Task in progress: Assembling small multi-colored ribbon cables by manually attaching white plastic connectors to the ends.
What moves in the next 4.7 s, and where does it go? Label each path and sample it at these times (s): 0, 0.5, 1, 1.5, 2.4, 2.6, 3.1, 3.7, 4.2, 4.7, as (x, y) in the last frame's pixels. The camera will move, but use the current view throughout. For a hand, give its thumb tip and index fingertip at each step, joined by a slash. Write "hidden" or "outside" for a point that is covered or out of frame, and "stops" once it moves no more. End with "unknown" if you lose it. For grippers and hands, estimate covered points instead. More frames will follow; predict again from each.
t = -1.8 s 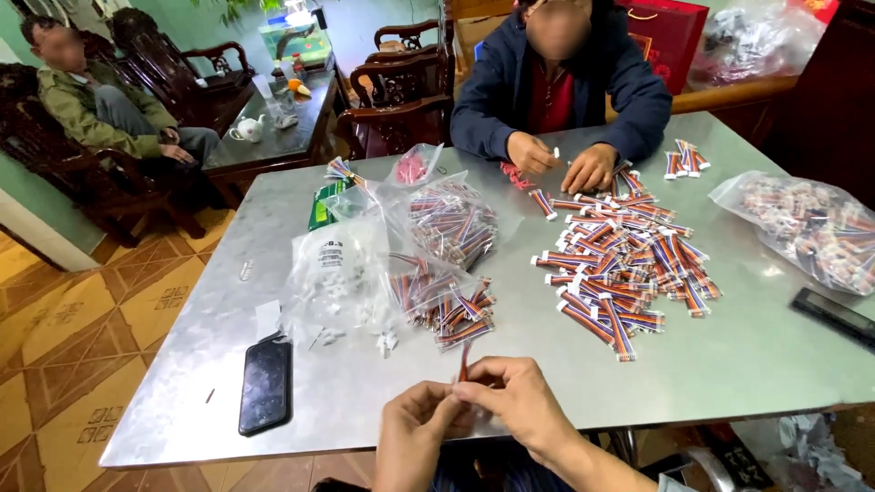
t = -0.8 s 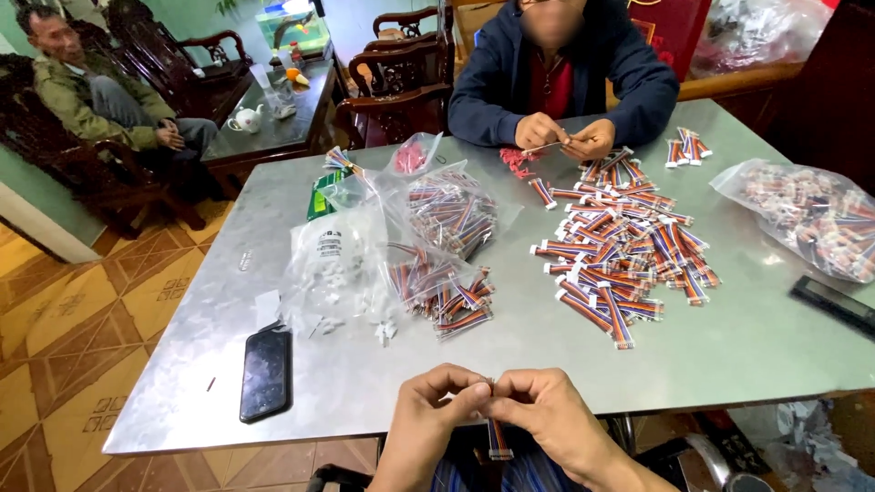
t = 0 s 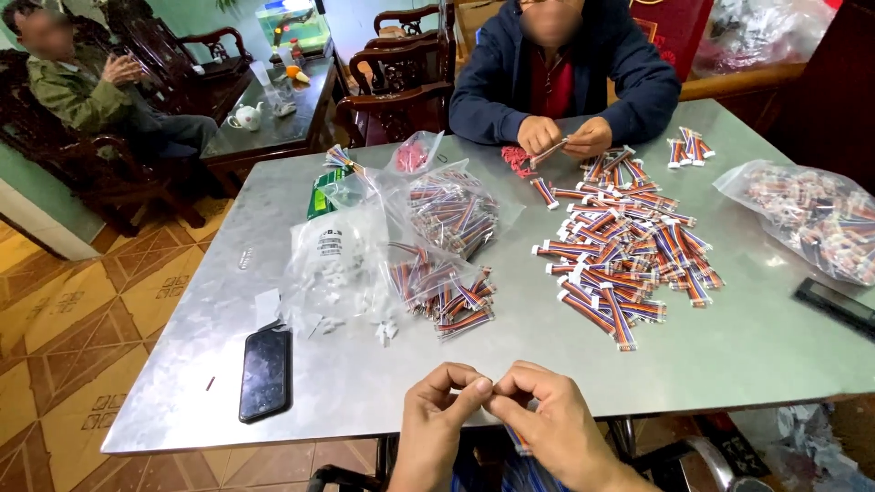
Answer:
multi-colored ribbon cable: (511, 428) (508, 371) (508, 372) (507, 379) (508, 387) (509, 390) (506, 390) (504, 386) (502, 385) (496, 384)
left hand: (489, 382)/(484, 391) (426, 358)/(399, 344) (413, 358)/(416, 341) (475, 366)/(483, 358) (483, 380)/(490, 370) (483, 385)/(491, 374) (486, 384)/(490, 380) (481, 380)/(488, 375) (480, 379)/(487, 376) (481, 375)/(487, 393)
right hand: (485, 394)/(507, 416) (502, 374)/(501, 380) (499, 371)/(506, 387) (497, 377)/(493, 393) (501, 384)/(506, 404) (501, 387)/(501, 403) (495, 386)/(497, 404) (490, 390)/(495, 402) (490, 391)/(487, 401) (485, 391)/(485, 406)

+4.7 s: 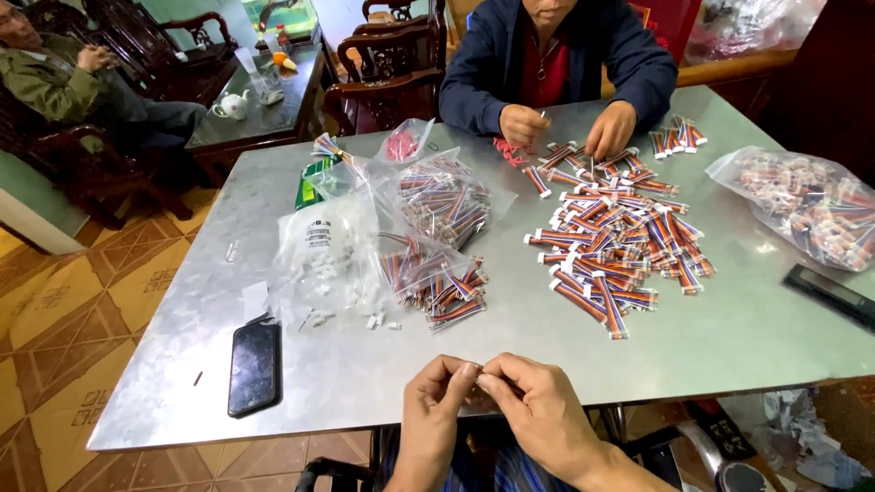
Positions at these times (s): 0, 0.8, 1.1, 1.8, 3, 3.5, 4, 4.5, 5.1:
multi-colored ribbon cable: (488, 374) (488, 375) (547, 313) (572, 296) stops
white plastic connector: hidden hidden (527, 310) (554, 270) stops
multi-colored ribbon cable: (457, 314) (457, 314) (457, 314) (467, 326) (487, 364) (489, 414) (483, 372) (497, 359) (495, 360)
white plastic connector: hidden hidden hidden hidden (393, 323) (393, 323) (393, 323) (414, 337) (442, 356)
left hand: (473, 365)/(480, 383) (469, 366)/(473, 384) (436, 341)/(447, 336) (477, 357)/(463, 336) (485, 388)/(485, 400) (480, 371)/(480, 376) (472, 360)/(464, 377) (394, 331)/(392, 314) (448, 362)/(447, 346)
right hand: (477, 381)/(477, 396) (473, 380)/(478, 397) (528, 313)/(530, 304) (465, 312)/(470, 328) (477, 360)/(486, 368) (468, 378)/(479, 399) (474, 372)/(487, 392) (489, 359)/(493, 372) (488, 359)/(495, 373)

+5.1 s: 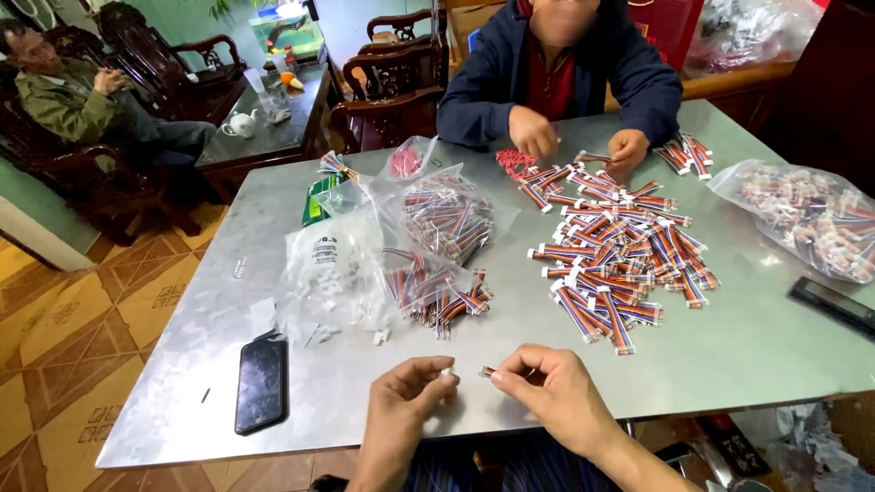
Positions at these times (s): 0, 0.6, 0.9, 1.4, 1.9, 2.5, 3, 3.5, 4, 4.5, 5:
white plastic connector: (447, 373) (474, 378) (477, 381) (482, 390) (480, 385) (485, 386) (489, 386) (488, 383) (482, 384) stops
left hand: (453, 380)/(452, 363) (467, 372)/(477, 364) (472, 375)/(483, 370) (475, 378)/(486, 378) (476, 378)/(485, 376) (481, 377)/(491, 373) (483, 376)/(493, 372) (483, 379)/(491, 371) (479, 382)/(488, 376) stops
right hand: (494, 376)/(501, 390) (491, 382)/(488, 396) (492, 385)/(492, 397) (493, 389)/(497, 408) (493, 389)/(497, 405) (494, 391)/(500, 405) (494, 392)/(502, 404) (500, 388)/(506, 404) (494, 386)/(491, 397) (493, 382)/(493, 393) (487, 381)/(488, 390)

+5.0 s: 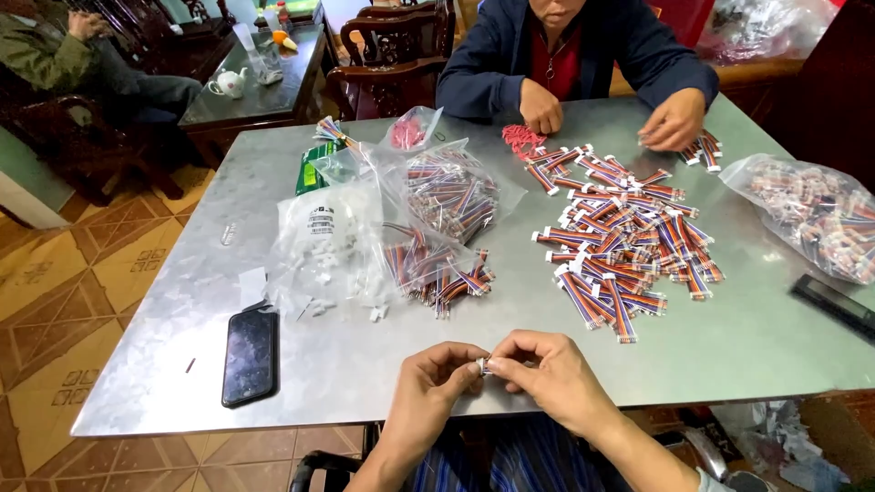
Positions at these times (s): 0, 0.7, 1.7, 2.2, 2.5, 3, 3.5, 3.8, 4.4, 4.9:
multi-colored ribbon cable: (499, 369) (498, 368) (492, 365) (491, 363) (490, 362) (490, 363) (490, 362) (491, 360) (539, 284) (478, 345)
white plastic connector: (483, 366) (482, 367) (476, 361) (474, 360) (477, 355) hidden hidden hidden (518, 279) (461, 338)
left hand: (481, 363)/(489, 360) (479, 364)/(489, 362) (475, 359)/(481, 356) (471, 356)/(481, 352) (476, 354)/(482, 370) (474, 352)/(477, 370) (474, 348)/(477, 368) (476, 352)/(479, 370) (454, 335)/(456, 328) (461, 332)/(463, 355)
right hand: (489, 363)/(489, 372) (489, 368)/(493, 378) (486, 368)/(489, 373) (485, 365)/(483, 378) (482, 366)/(480, 380) (483, 360)/(486, 372) (481, 366)/(485, 379) (479, 363)/(484, 379) (525, 282)/(539, 299) (469, 356)/(469, 356)

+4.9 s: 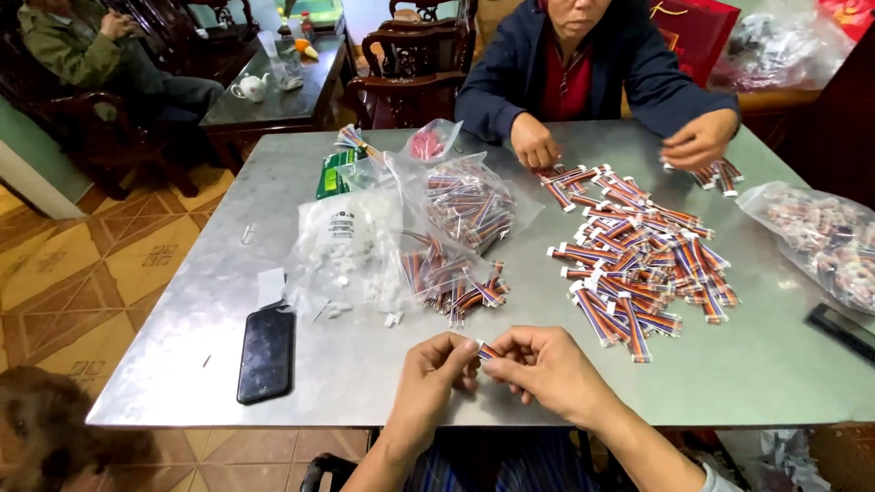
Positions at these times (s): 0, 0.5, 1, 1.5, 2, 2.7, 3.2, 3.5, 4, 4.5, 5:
multi-colored ribbon cable: (495, 355) (494, 356) (498, 360) (501, 361) (531, 335) (571, 301) stops
white plastic connector: (479, 347) (481, 350) (486, 352) (492, 351) (517, 320) (549, 280) stops
multi-colored ribbon cable: hidden hidden hidden hidden (480, 289) (487, 349) (502, 374) (510, 399) (515, 437) (503, 384) (511, 377)
left hand: (477, 342)/(478, 365) (477, 342)/(478, 368) (482, 345)/(481, 371) (487, 349)/(486, 370) (482, 353)/(487, 349) (491, 375)/(494, 385) (504, 410)/(499, 419) (513, 428)/(507, 437) (505, 394)/(499, 401) (487, 375)/(482, 367) (386, 324)/(385, 325)
right hand: (484, 366)/(484, 366) (487, 359)/(493, 375) (491, 363)/(494, 374) (489, 368)/(493, 382) (488, 294)/(507, 299) (483, 371)/(484, 377) (493, 396)/(497, 406) (501, 384)/(513, 398) (493, 405)/(518, 425) (495, 384)/(494, 390) (507, 377)/(510, 391)

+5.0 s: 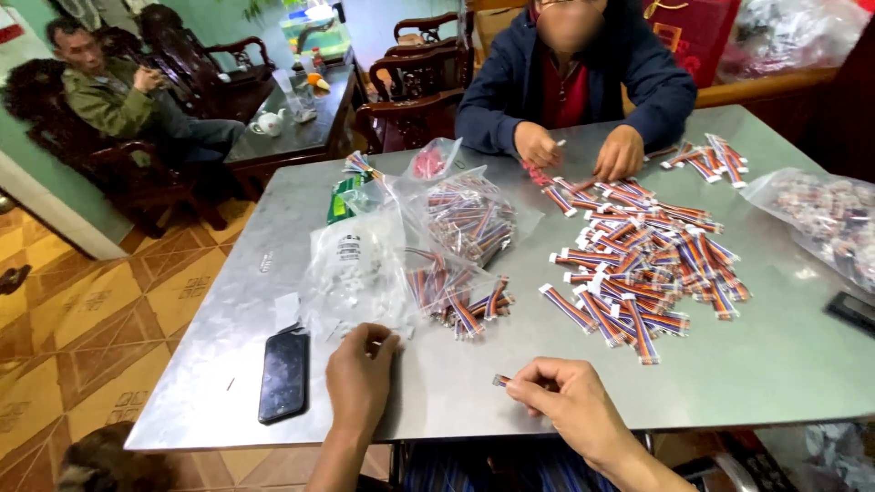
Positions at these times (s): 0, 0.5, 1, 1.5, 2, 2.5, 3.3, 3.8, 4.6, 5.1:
left hand: (393, 340)/(392, 341) (489, 381)/(489, 378) (483, 375)/(495, 366) (485, 375)/(495, 367) (491, 380)/(501, 378) (498, 394)/(503, 381) (493, 389)/(504, 388) (496, 386)/(504, 384) (493, 384)/(500, 401) (503, 382)/(503, 399)
right hand: (510, 386)/(514, 400) (505, 385)/(502, 395) (505, 387)/(503, 401) (506, 388)/(503, 399) (508, 390)/(512, 408) (513, 396)/(518, 414) (507, 390)/(503, 404) (505, 397)/(511, 411) (500, 398)/(502, 415) (507, 392)/(515, 406)

